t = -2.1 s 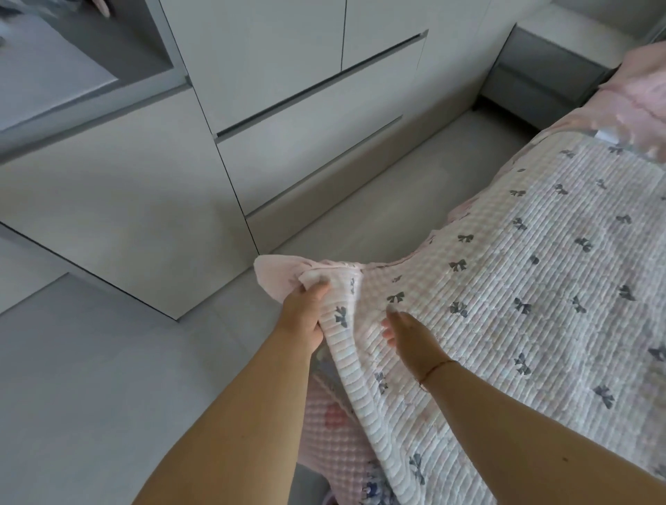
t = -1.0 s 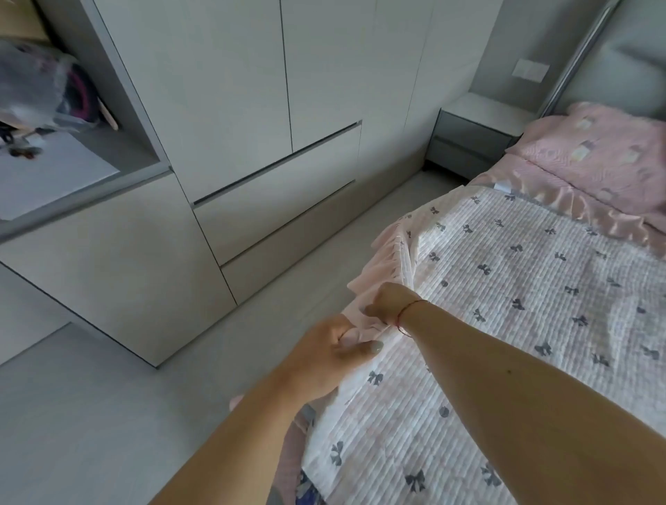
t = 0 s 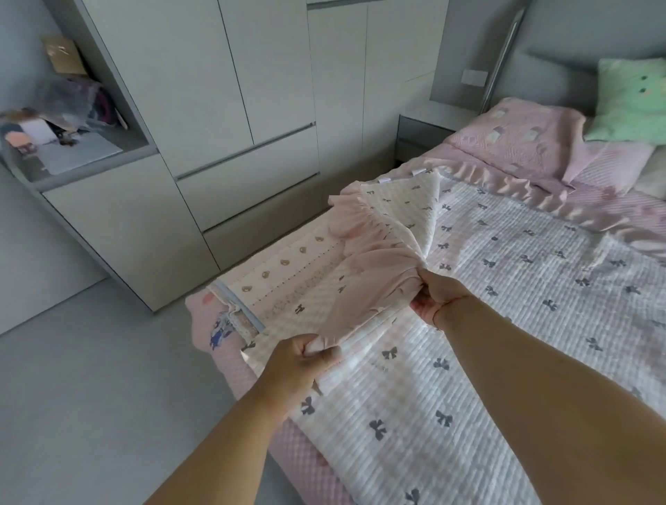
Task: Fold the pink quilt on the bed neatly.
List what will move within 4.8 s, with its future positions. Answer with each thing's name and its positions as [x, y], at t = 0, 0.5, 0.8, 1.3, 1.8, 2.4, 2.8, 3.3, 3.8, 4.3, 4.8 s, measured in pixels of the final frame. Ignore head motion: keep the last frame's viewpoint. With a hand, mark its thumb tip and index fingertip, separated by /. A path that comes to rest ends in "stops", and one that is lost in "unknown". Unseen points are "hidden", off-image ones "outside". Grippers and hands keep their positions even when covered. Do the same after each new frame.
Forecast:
bow-patterned quilt with pink ruffles: [510, 292] outside outside outside hidden hidden hidden hidden outside stops
left hand: [343, 348]/[309, 367] outside outside outside unknown
right hand: [412, 268]/[404, 272] [585, 396]/[563, 394] outside outside outside unknown

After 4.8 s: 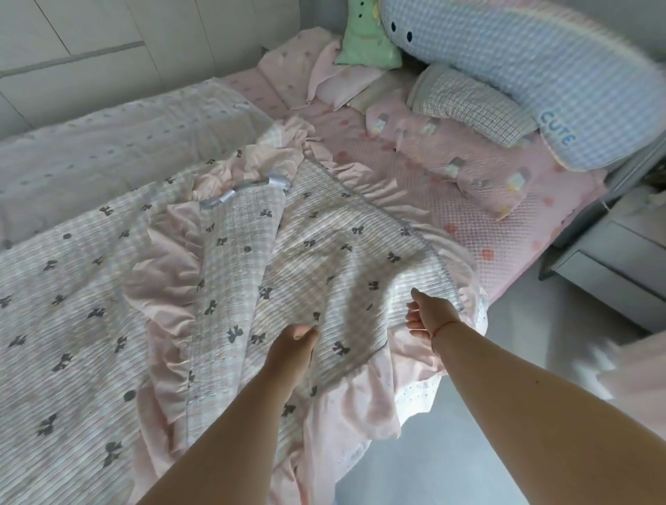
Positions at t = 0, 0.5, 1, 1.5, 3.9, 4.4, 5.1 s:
bow-patterned quilt with pink ruffles: [224, 307] [224, 307] [259, 303] [266, 297] [226, 318] [245, 298] [272, 279]
left hand: [316, 326]/[315, 329] [340, 280]/[334, 285] [348, 278]/[338, 289] [351, 276]/[346, 283] [292, 290]/[294, 295] [332, 257]/[334, 257] [376, 235]/[393, 245]
right hand: [411, 291]/[407, 309] [432, 257]/[439, 273] [408, 269]/[414, 263] [443, 247]/[460, 243] [271, 255]/[277, 279] [315, 213]/[312, 237] [428, 217]/[424, 231]

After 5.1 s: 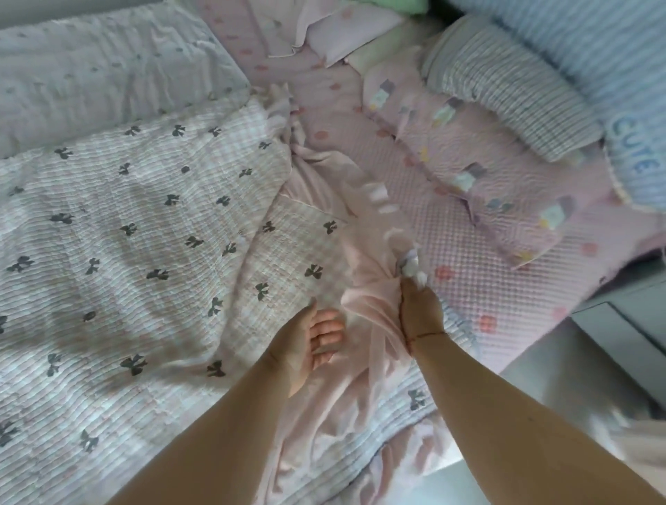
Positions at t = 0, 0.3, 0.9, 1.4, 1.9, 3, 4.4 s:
bow-patterned quilt with pink ruffles: [198, 302] [214, 302] [159, 343] [159, 343] [159, 343] [91, 380] [76, 398]
left hand: [317, 300]/[343, 314] [345, 326]/[367, 344] [250, 384]/[257, 390] outside outside outside outside
right hand: [406, 274]/[399, 290] [468, 346]/[462, 359] [328, 323]/[334, 321] [150, 467]/[159, 443] outside outside outside

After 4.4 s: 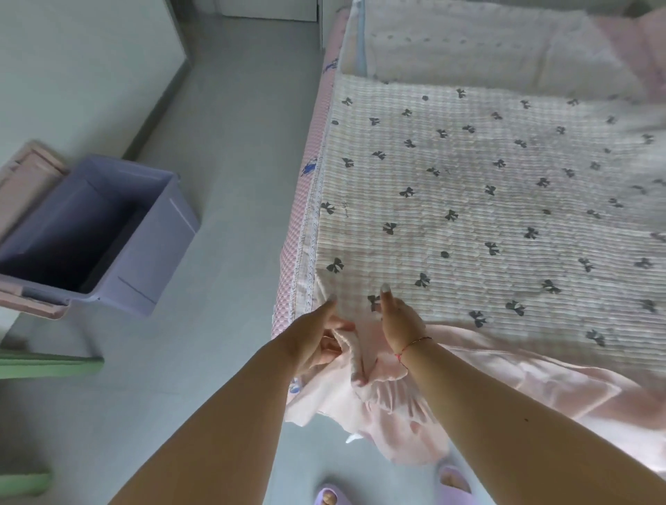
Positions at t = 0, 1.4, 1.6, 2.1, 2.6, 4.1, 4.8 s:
bow-patterned quilt with pink ruffles: [489, 250] [495, 207] [499, 196] [498, 154] [460, 115] [498, 113] [510, 116]
left hand: [336, 299]/[357, 331] [351, 199]/[370, 252] [363, 169]/[375, 215] [373, 97]/[385, 129] [357, 53]/[368, 78] [479, 71]/[472, 88] [526, 90]/[509, 120]
right hand: [386, 283]/[377, 304] [444, 239]/[406, 240] [453, 191]/[428, 203] [448, 83]/[432, 117] [406, 27]/[403, 58] [495, 124]/[508, 133] [556, 102]/[539, 122]

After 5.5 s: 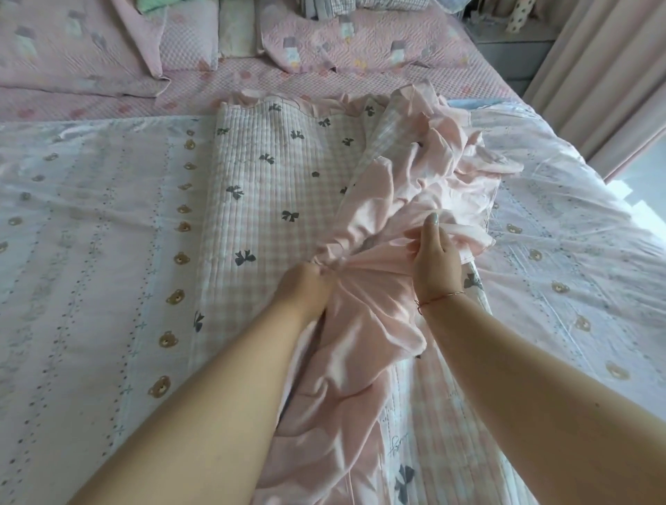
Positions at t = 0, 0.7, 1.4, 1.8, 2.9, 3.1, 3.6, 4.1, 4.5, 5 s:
bow-patterned quilt with pink ruffles: [349, 292] [339, 289] [343, 305] [343, 305] [349, 348] [345, 341] [344, 343] [316, 342] [264, 362] [251, 343]
left hand: [337, 259]/[329, 278] [344, 265]/[333, 268] [318, 294]/[319, 297] [313, 324]/[320, 325] [227, 383]/[199, 376] [239, 357]/[186, 378] [236, 352]/[223, 362] [143, 410]/[196, 356] [30, 461]/[34, 416] [2, 390]/[13, 369]
right hand: [434, 215]/[402, 237] [405, 221]/[377, 234] [403, 239]/[390, 250] [384, 291]/[381, 279] [479, 337]/[493, 329] [463, 336]/[488, 343] [457, 322]/[453, 358] [574, 488]/[462, 495] outside outside

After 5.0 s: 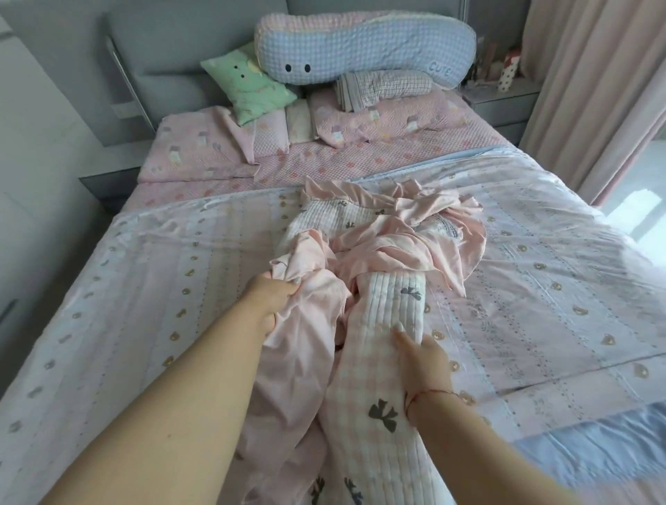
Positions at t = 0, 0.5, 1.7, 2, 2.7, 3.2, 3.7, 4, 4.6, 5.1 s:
bow-patterned quilt with pink ruffles: [349, 302] [242, 341] [288, 358] [288, 358] [288, 358] [288, 358] [314, 336] [319, 334] [331, 322] [325, 324]
left hand: [298, 281]/[288, 283] [106, 304]/[115, 305] [214, 329]/[215, 335] [224, 329]/[222, 336] [258, 298]/[259, 305] [269, 262]/[256, 263] [280, 269]/[245, 268] [284, 267]/[276, 272] [290, 254]/[287, 250] [311, 268]/[315, 251]
right hand: [393, 322]/[389, 337] [103, 421]/[107, 440] [310, 313]/[293, 340] [310, 310]/[296, 335] [328, 252]/[324, 268] [336, 245]/[347, 259] [319, 255]/[347, 248] [331, 253]/[344, 259] [361, 228]/[383, 218] [312, 247]/[321, 250]

